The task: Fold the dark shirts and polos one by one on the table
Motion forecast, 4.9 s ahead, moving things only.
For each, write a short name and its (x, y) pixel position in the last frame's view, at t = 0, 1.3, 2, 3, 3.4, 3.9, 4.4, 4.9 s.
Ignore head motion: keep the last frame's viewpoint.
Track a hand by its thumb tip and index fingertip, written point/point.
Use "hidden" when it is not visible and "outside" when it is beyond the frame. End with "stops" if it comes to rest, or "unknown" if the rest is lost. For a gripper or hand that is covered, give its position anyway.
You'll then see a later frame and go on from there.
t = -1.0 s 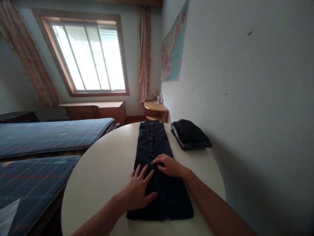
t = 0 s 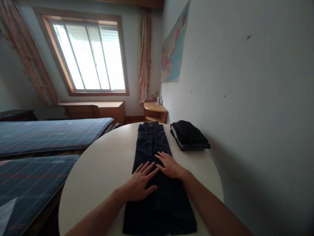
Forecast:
navy polo shirt: (156, 167) (154, 153) (153, 152) (152, 150) (151, 150) (152, 148) (152, 147) (151, 159)
left hand: (155, 187)/(160, 168) (153, 167)/(154, 154) (146, 180)/(151, 179) (134, 172)/(141, 169) (136, 167)/(142, 164) (138, 153)/(138, 147) (137, 159)/(138, 148) (136, 164)/(137, 155)
right hand: (156, 165)/(155, 155) (156, 156)/(155, 149) (157, 190)/(157, 174) (168, 178)/(160, 173) (167, 172)/(162, 171) (161, 150)/(160, 139) (166, 155)/(162, 146) (166, 167)/(162, 153)

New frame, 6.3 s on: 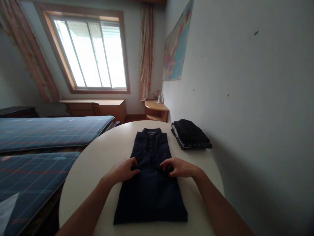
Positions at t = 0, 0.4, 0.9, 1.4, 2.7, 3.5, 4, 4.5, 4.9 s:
navy polo shirt: (151, 176) (151, 175) (152, 161) (153, 171) (155, 191) (154, 186) (154, 182) (148, 178) (150, 166)
left hand: (138, 170)/(136, 166) (137, 177)/(136, 173) (139, 143)/(140, 141) (140, 156)/(140, 153) (140, 159)/(140, 157) (137, 147)/(140, 144) (152, 159)/(152, 148) (148, 173)/(154, 157) (146, 161)/(144, 148)
right hand: (170, 176)/(160, 167) (167, 179)/(166, 175) (164, 140)/(163, 138) (163, 153)/(161, 151) (161, 158)/(161, 155) (163, 144)/(159, 143) (154, 153)/(151, 147) (159, 152)/(162, 147) (151, 156)/(153, 148)

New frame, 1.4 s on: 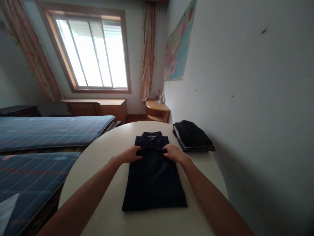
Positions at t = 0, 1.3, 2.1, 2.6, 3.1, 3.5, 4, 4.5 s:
navy polo shirt: (154, 174) (156, 195) (155, 189) (155, 186) (149, 181) (151, 169) stops
left hand: (141, 158)/(140, 154) (141, 161)/(141, 159) (138, 148)/(141, 145) (153, 162)/(153, 150) (149, 176)/(155, 159) (147, 163)/(144, 150) (144, 157)/(139, 149) (144, 158)/(139, 149)
right hand: (164, 155)/(162, 153) (162, 161)/(163, 157) (164, 146)/(161, 145) (156, 155)/(152, 148) (160, 154)/(164, 148) (152, 158)/(154, 150) (160, 153)/(165, 147) (142, 154)/(143, 147)

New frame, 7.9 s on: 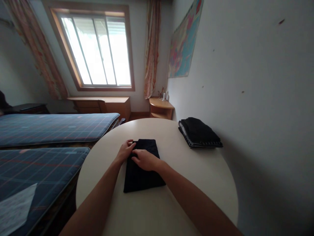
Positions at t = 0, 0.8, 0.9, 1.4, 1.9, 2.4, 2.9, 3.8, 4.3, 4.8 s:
navy polo shirt: (144, 170) (155, 176) (156, 176) (155, 174) (157, 173) (166, 163) (175, 155) (199, 126) (204, 127) (203, 127)
left hand: (135, 143)/(133, 141) (151, 156)/(150, 147) (150, 156)/(147, 147) (148, 157)/(143, 151) (148, 157)/(146, 151) (152, 159)/(152, 151) (159, 154)/(162, 146) (194, 133)/(192, 125) (167, 149)/(167, 142) (161, 157)/(160, 148)
right hand: (132, 159)/(130, 154) (153, 162)/(152, 153) (153, 162)/(151, 152) (174, 147)/(176, 151) (168, 161)/(177, 166) (173, 152)/(180, 158) (181, 145)/(183, 144) (202, 121)/(206, 122) (195, 124)/(196, 122) (163, 152)/(165, 145)

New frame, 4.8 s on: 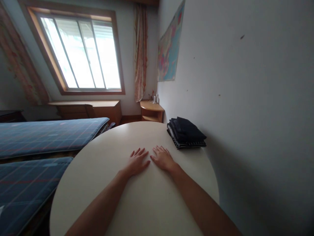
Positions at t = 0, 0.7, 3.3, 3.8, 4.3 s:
navy polo shirt: (187, 128) (187, 128) (145, 172) (147, 171) (148, 172)
right hand: (151, 156)/(153, 149) (152, 158)/(153, 150) (162, 173)/(163, 163) (182, 178)/(174, 168) (164, 142)/(159, 143)

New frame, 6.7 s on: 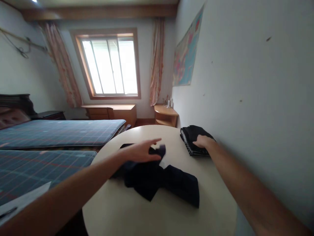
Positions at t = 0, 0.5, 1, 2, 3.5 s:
navy polo shirt: (152, 174) (147, 150) (141, 177) stops
black shirt: (196, 136) (192, 130) (184, 118) (168, 119) (159, 167)
left hand: (158, 157)/(161, 140) (140, 148)/(147, 136) (176, 134)/(161, 107) unknown

